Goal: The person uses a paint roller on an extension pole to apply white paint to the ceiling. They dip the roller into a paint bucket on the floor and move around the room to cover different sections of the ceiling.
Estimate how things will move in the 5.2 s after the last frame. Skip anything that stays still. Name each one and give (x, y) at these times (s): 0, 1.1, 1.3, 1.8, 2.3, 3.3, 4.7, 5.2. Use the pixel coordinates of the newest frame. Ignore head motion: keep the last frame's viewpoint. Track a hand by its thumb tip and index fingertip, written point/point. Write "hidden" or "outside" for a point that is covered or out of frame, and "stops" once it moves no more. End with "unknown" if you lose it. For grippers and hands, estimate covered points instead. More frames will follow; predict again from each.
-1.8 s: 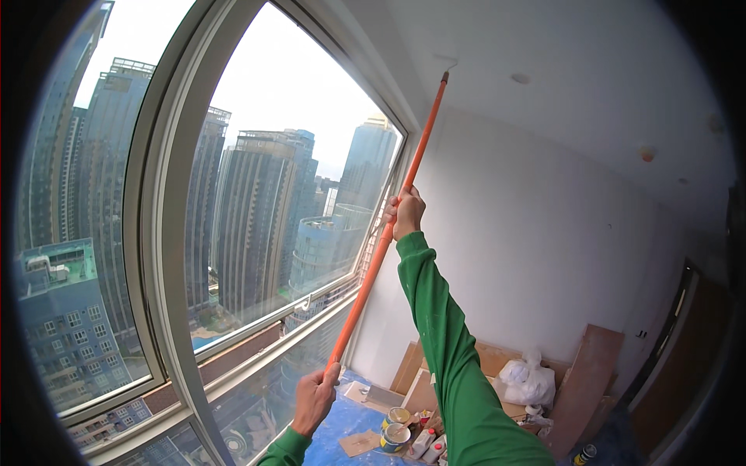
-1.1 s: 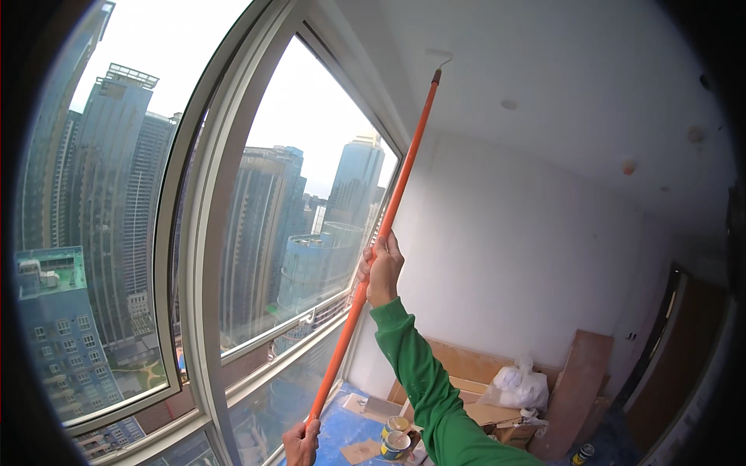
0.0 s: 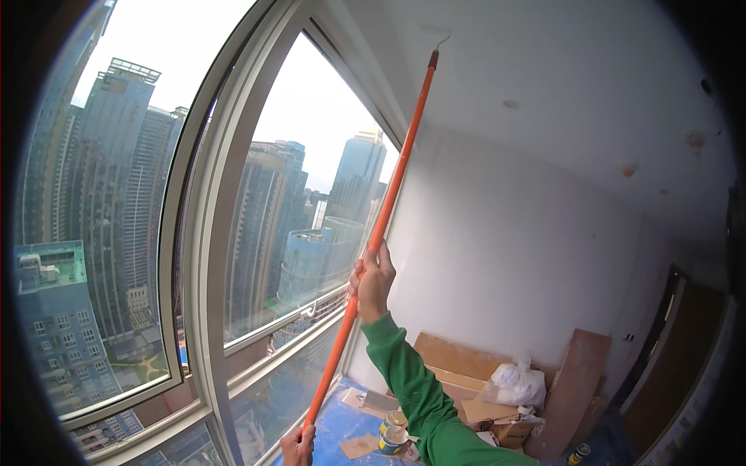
paint roller on orange extension pole: (374, 245) (391, 222) (379, 224) (341, 225) (314, 218) (368, 229) (378, 216) (343, 225)
left hand: (308, 430)/(312, 439) (344, 342)/(343, 357) (325, 357)/(325, 371) (277, 398)/(281, 410) (260, 427)/(264, 438) (306, 385)/(307, 401) (324, 332)/(319, 348) (282, 373)/(278, 389)
right hand: (371, 250)/(373, 235) (397, 205)/(394, 200) (383, 211)/(380, 205) (335, 231)/(342, 218) (296, 256)/(307, 235) (370, 219)/(369, 210) (384, 192)/(382, 192) (347, 210)/(345, 202)

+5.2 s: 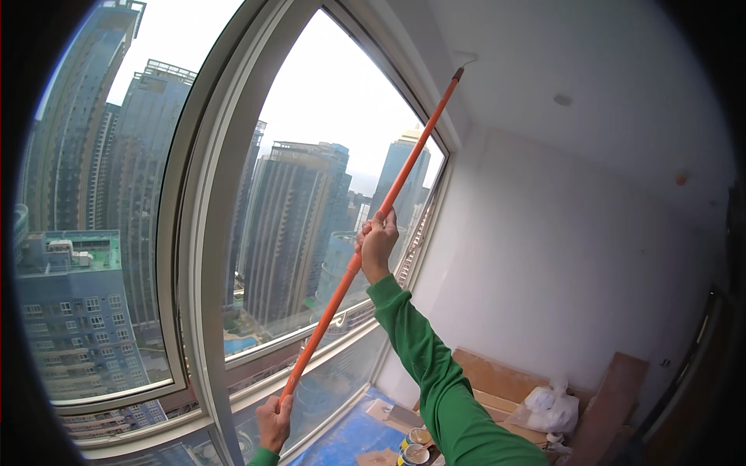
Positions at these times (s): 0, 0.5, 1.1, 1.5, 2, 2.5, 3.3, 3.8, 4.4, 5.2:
paint roller on orange extension pole: (372, 231) (333, 224) (302, 211) (386, 235) (400, 236) (416, 252) (445, 239) (445, 242) (429, 251) (409, 242)
left hand: (289, 397)/(284, 412) (254, 431)/(256, 437) (239, 455)/(246, 460) outside outside (321, 441)/(318, 453) (377, 370)/(369, 386) (375, 381)/(366, 397) (334, 441)/(334, 439) outside
right hand: (378, 213)/(376, 203) (321, 235)/(335, 217) (259, 269)/(280, 241) (346, 316)/(359, 284) (377, 288)/(384, 264) (417, 248)/(418, 235) (454, 216)/(450, 214) (454, 218)/(450, 219) (432, 245)/(429, 234) (371, 312)/(383, 277)

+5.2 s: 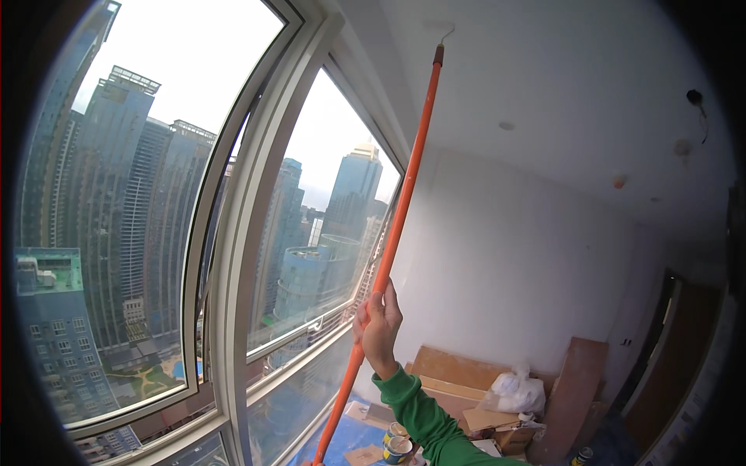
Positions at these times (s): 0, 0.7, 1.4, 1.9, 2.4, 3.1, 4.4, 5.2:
paint roller on orange extension pole: (390, 250) (400, 254) (403, 262) (413, 261) (422, 262) (421, 257) (419, 262) (426, 252)
left hand: (320, 464)/outside (332, 465)/outside (342, 438)/(342, 445) (362, 403)/(361, 413) (384, 370)/(377, 385) (387, 352)/(382, 364) (363, 423)/(364, 430) (354, 459)/(355, 458)
right hand: (378, 290)/(379, 272) (388, 295)/(389, 277) (401, 272)/(399, 260) (415, 255)/(411, 248) (426, 244)/(420, 243) (425, 236)/(423, 238) (417, 268)/(415, 259) (410, 295)/(408, 281)

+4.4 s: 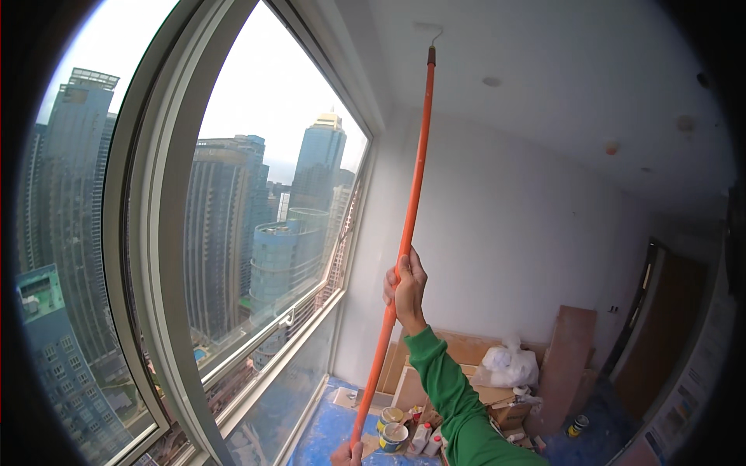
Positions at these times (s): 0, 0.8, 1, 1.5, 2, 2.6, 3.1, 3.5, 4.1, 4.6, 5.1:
paint roller on orange extension pole: (406, 245) (417, 233) (419, 230) (415, 258) (386, 296) (370, 251) (361, 239) (349, 231) (325, 243) (306, 253) (297, 254)
left hand: (358, 444)/(360, 449) outside outside outside outside (340, 396)/(338, 413) (330, 367)/(327, 385) (314, 369)/(311, 389) (283, 416)/(281, 433) (267, 448)/(269, 461) outside
right hand: (407, 255)/(401, 242) (408, 307)/(399, 280) (405, 322)/(397, 290) (396, 337)/(390, 315) (383, 314)/(377, 302) (374, 245)/(368, 242) (366, 221)/(362, 224) (355, 213)/(350, 218) (324, 241)/(318, 236) (293, 272)/(294, 260) (268, 315)/(270, 295)

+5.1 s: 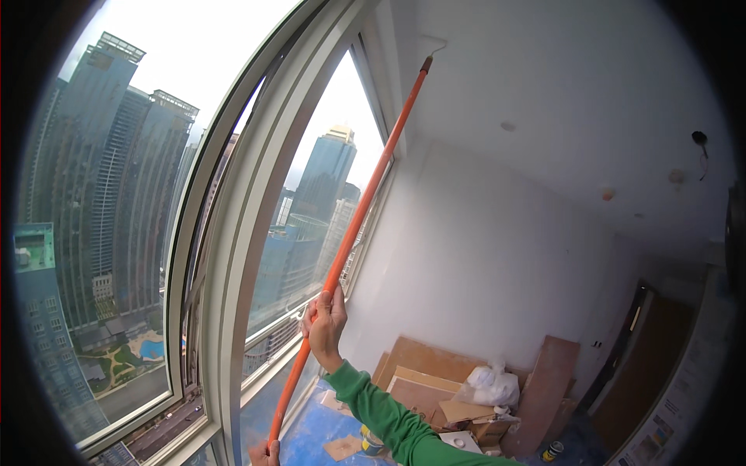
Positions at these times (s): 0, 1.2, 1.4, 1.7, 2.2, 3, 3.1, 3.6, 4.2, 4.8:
paint roller on orange extension pole: (345, 249) (395, 284) (397, 297) (407, 275) (420, 254) (427, 257) (430, 256) (426, 245) (448, 255) (432, 248)
left hand: (276, 443)/(276, 447) outside outside (358, 414)/(351, 428) (384, 366)/(375, 380) (364, 438)/(366, 438) (362, 443)/(363, 443) (351, 459)/(350, 459) outside (438, 270)/(442, 278)
right hand: (327, 290)/(326, 276) (372, 348)/(370, 335) (385, 330)/(381, 322) (409, 279)/(402, 275) (425, 238)/(419, 240) (426, 289)/(416, 282) (425, 297)/(415, 289) (414, 333)/(408, 317) (417, 366)/(409, 353) (403, 387)/(396, 379)

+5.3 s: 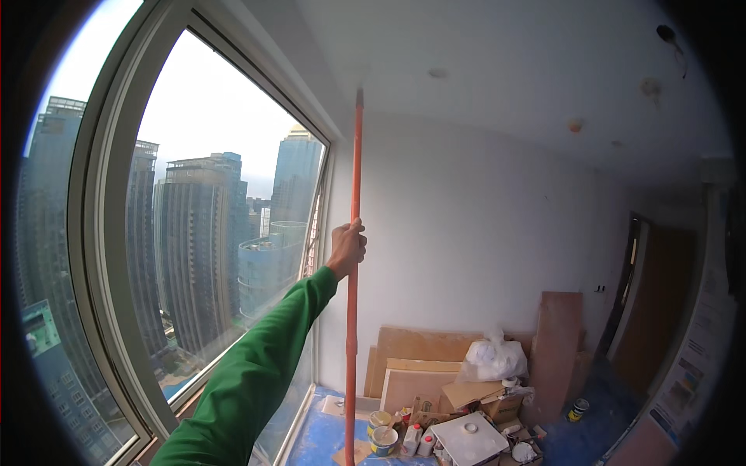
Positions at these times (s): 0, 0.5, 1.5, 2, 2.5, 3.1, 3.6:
paint roller on orange extension pole: (353, 280) (352, 254) (331, 245) (319, 240) (288, 235) (399, 283) (462, 448)
left hand: (359, 219)/(365, 230) (360, 208)/(362, 216) (343, 183)/(344, 196) (323, 165)/(329, 184) (282, 159)/(291, 184) (419, 301)/(420, 281) outside
right hand: outside (337, 416)/(328, 413) (304, 432)/(302, 433) outside outside outside unknown

